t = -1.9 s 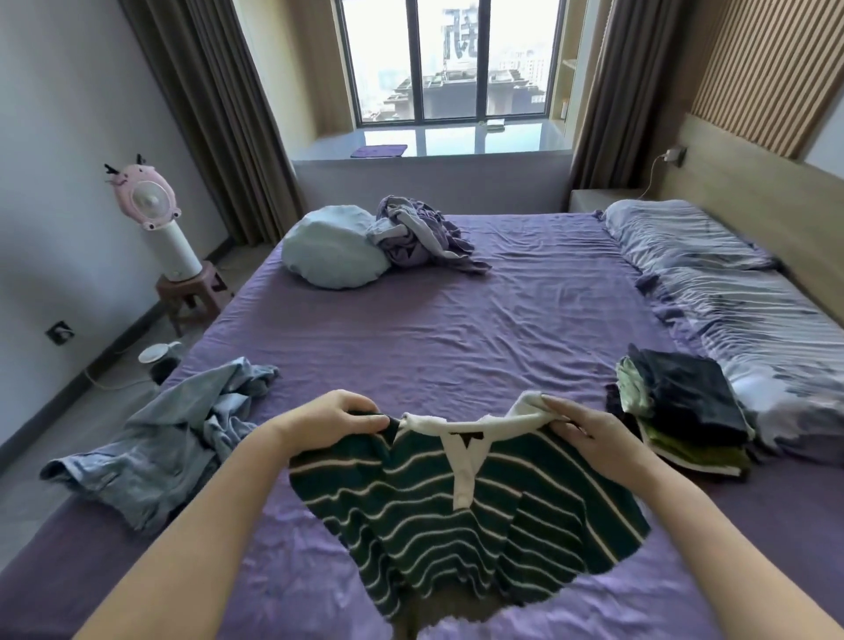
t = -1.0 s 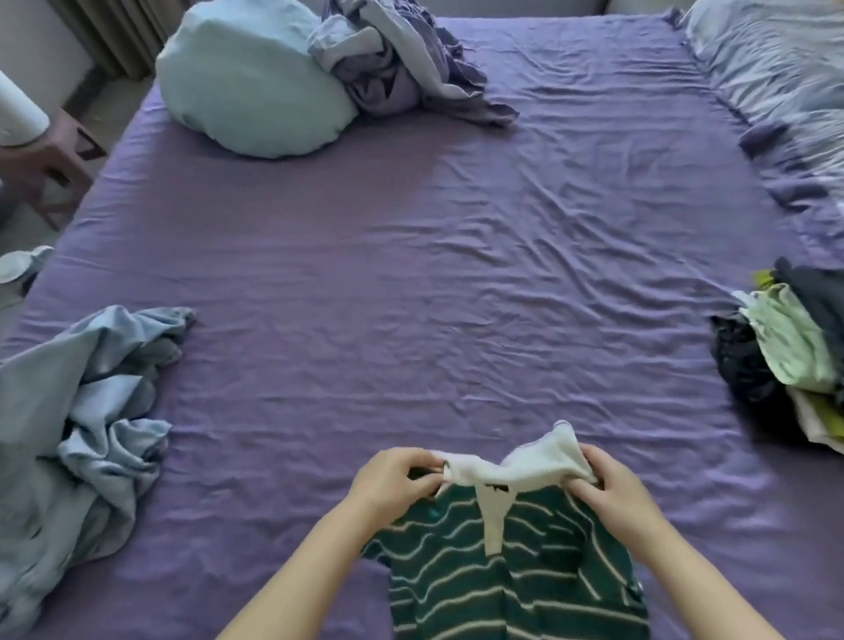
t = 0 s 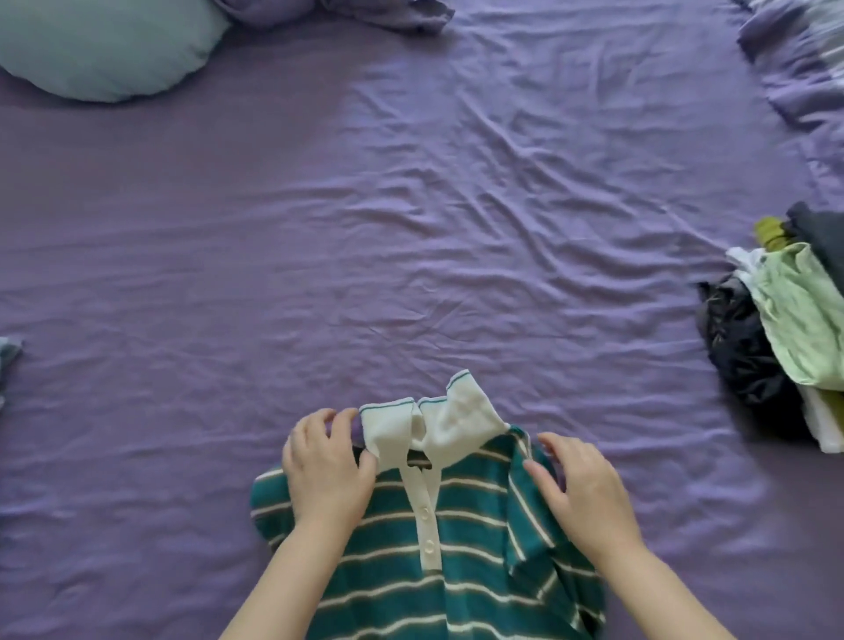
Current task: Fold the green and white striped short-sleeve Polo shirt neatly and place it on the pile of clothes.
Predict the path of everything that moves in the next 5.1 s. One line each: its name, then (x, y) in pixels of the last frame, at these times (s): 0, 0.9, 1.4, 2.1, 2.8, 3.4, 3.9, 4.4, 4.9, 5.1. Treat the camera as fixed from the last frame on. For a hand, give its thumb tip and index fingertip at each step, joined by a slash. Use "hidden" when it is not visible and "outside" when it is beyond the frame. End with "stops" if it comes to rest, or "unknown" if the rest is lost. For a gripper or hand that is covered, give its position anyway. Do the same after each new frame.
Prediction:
green and white striped polo shirt: (442, 581) (459, 581) (477, 592) (444, 607) (459, 588) (458, 606) (467, 612) (471, 610) (472, 618) (468, 607)
left hand: (363, 447)/(353, 413) (590, 508)/(578, 436) (438, 498)/(445, 445) (316, 464)/(304, 450) (417, 632)/(409, 563) outside outside outside (404, 469)/(395, 433) (397, 386)/(382, 373)
right hand: (526, 470)/(539, 446) (601, 453)/(591, 418) (517, 543)/(480, 486) (392, 490)/(378, 442) (470, 596)/(458, 540) outside/(605, 611) outside outside (503, 489)/(496, 453) (477, 422)/(469, 383)

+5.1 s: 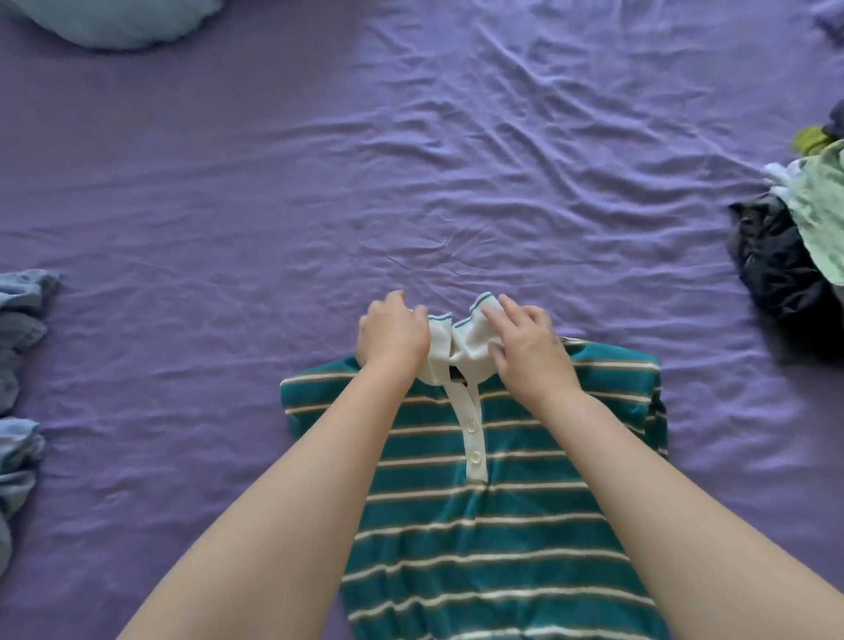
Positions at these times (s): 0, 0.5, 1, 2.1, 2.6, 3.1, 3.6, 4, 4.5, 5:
green and white striped polo shirt: (485, 508) (481, 498) (482, 505) (480, 501) (480, 496) (483, 500) (483, 501) (475, 499) (497, 495) (504, 498)
left hand: (413, 302)/(398, 295) (411, 318)/(416, 318) (397, 362)/(404, 364) (377, 345)/(389, 342) (394, 332)/(397, 328) (414, 315)/(415, 298) (410, 344)/(432, 333) (412, 308)/(418, 306) (517, 335)/(513, 332) (517, 383)/(536, 358)
right hand: (493, 336)/(485, 300) (511, 335)/(509, 330) (525, 373)/(529, 346) (534, 309)/(530, 310) (516, 328)/(519, 328) (525, 308)/(525, 287) (473, 352)/(462, 336) (482, 353)/(479, 338) (581, 402)/(574, 371) (618, 390)/(627, 341)

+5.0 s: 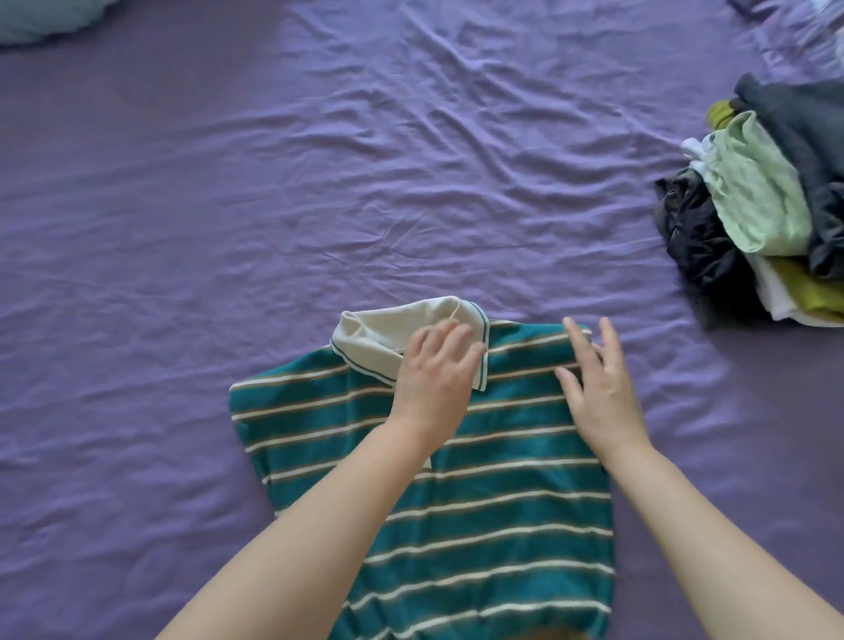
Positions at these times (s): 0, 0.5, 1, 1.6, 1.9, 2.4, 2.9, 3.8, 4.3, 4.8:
green and white striped polo shirt: (455, 488) (448, 511) (470, 576) outside outside (416, 524) (394, 446) (402, 431) (229, 477) (262, 464)
left hand: (462, 373)/(478, 347) (503, 462)/(490, 404) outside/(442, 580) outside outside/(289, 618) (337, 465)/(343, 422) (324, 346)/(329, 345) (497, 357)/(522, 363) (235, 402)/(322, 386) (287, 415)/(219, 418)
right hand: (560, 370)/(565, 322) (571, 424)/(544, 370) (570, 584)/(558, 519) outside/(558, 620) (578, 626)/(564, 586) (511, 433)/(489, 383) (498, 319)/(496, 316) (524, 411)/(540, 360) (296, 483)/(305, 383) (382, 422)/(395, 379)

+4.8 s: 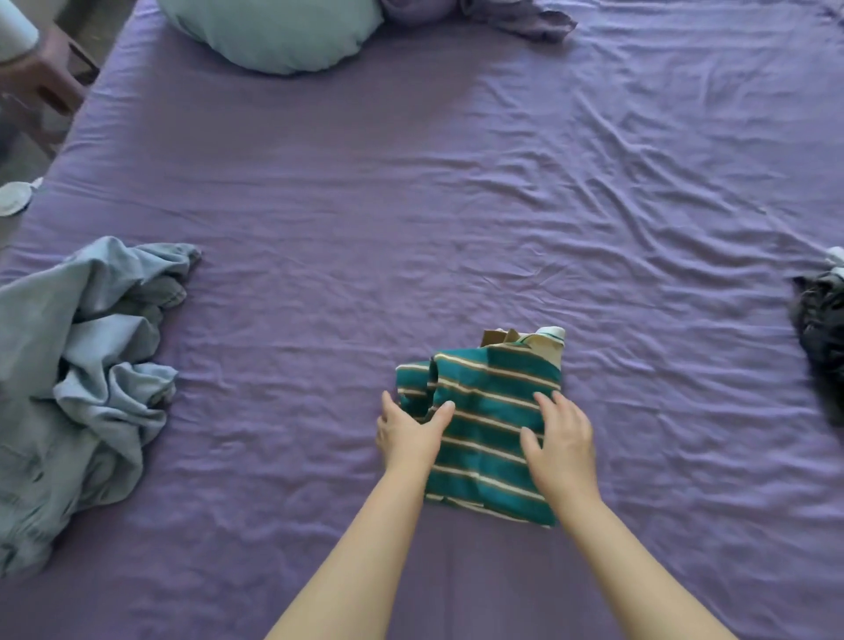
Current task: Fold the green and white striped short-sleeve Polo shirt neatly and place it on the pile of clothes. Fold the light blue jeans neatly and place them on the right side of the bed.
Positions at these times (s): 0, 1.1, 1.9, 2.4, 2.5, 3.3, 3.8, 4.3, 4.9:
green and white striped polo shirt: (485, 425) outside outside outside outside hidden hidden hidden hidden
left hand: (448, 400)/(382, 390) (755, 316)/(730, 316) outside outside outside outside unknown
right hand: (525, 426)/(537, 393) outside outside outside outside outside outside outside outside

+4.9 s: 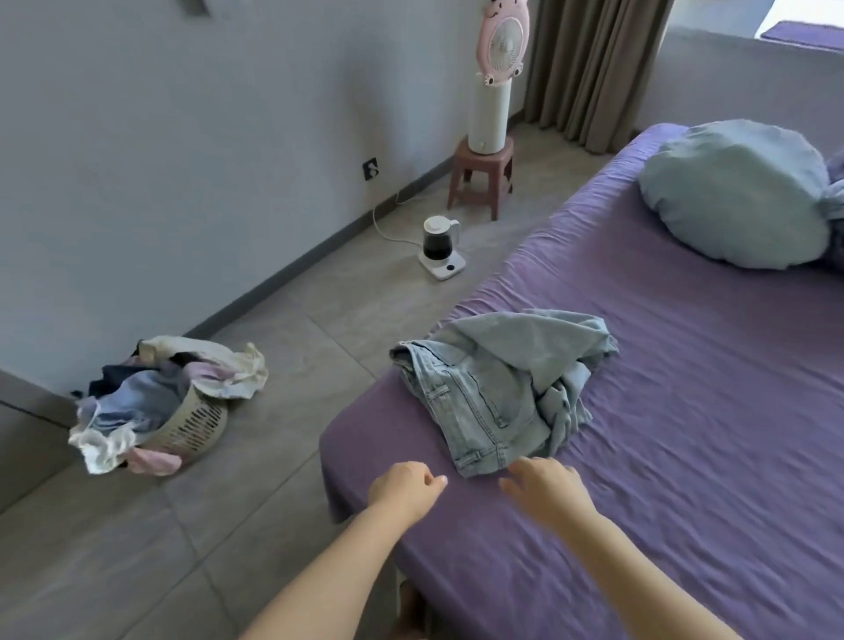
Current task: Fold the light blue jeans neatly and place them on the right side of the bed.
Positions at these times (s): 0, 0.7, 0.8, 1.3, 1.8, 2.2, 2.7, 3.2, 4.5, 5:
light blue jeans: (508, 380) (495, 355) (493, 357) (507, 350) (697, 294) outside outside outside outside outside
left hand: (444, 473)/(431, 491) (418, 361)/(422, 340) (419, 361)/(425, 349) (469, 278)/(463, 287) (701, 35)/(679, 61) outside outside outside outside unknown
right hand: (503, 474)/(513, 475) (493, 478)/(479, 437) (485, 452)/(481, 433) (570, 322)/(565, 314) outside outside outside outside unknown

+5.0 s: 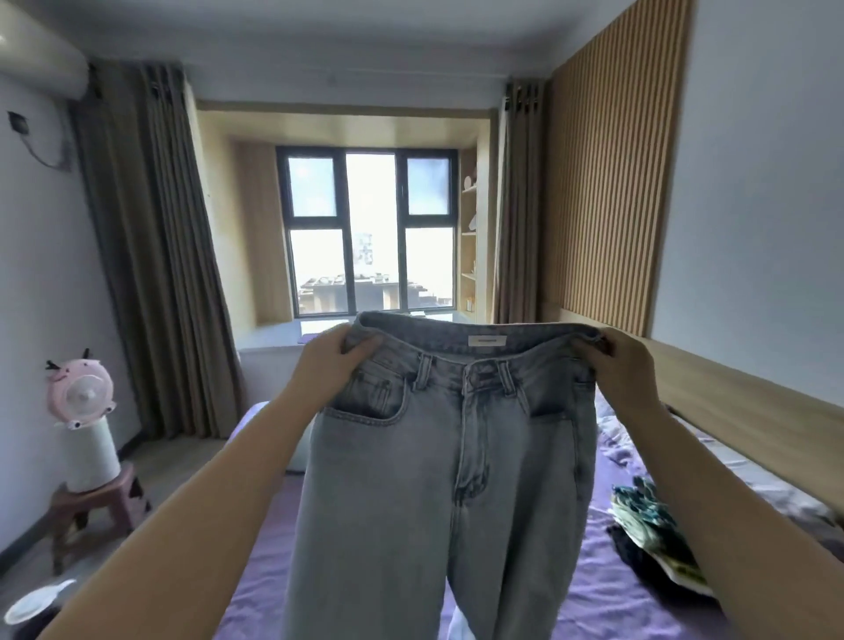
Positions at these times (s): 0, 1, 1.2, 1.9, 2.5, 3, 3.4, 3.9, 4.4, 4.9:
light blue jeans: (448, 495) (530, 472) (527, 474) (484, 499) (474, 404) (459, 383) (460, 421) (481, 457) (494, 444) (482, 453)
left hand: (379, 335)/(371, 342) (438, 348)/(432, 361) (446, 357)/(442, 364) (487, 404)/(475, 412) (451, 283)/(460, 277) (402, 276)/(395, 266) (494, 320)/(458, 342) (512, 326)/(463, 343) (523, 295)/(472, 315) (486, 303)/(429, 334)
right hand: (572, 341)/(578, 349) (600, 335)/(594, 331) (569, 356)/(568, 359) (488, 409)/(472, 403) (497, 351)/(511, 322) (466, 325)/(474, 314) (447, 366)/(458, 342) (523, 466)/(529, 442) (536, 463)/(532, 443) (541, 435)/(539, 431)

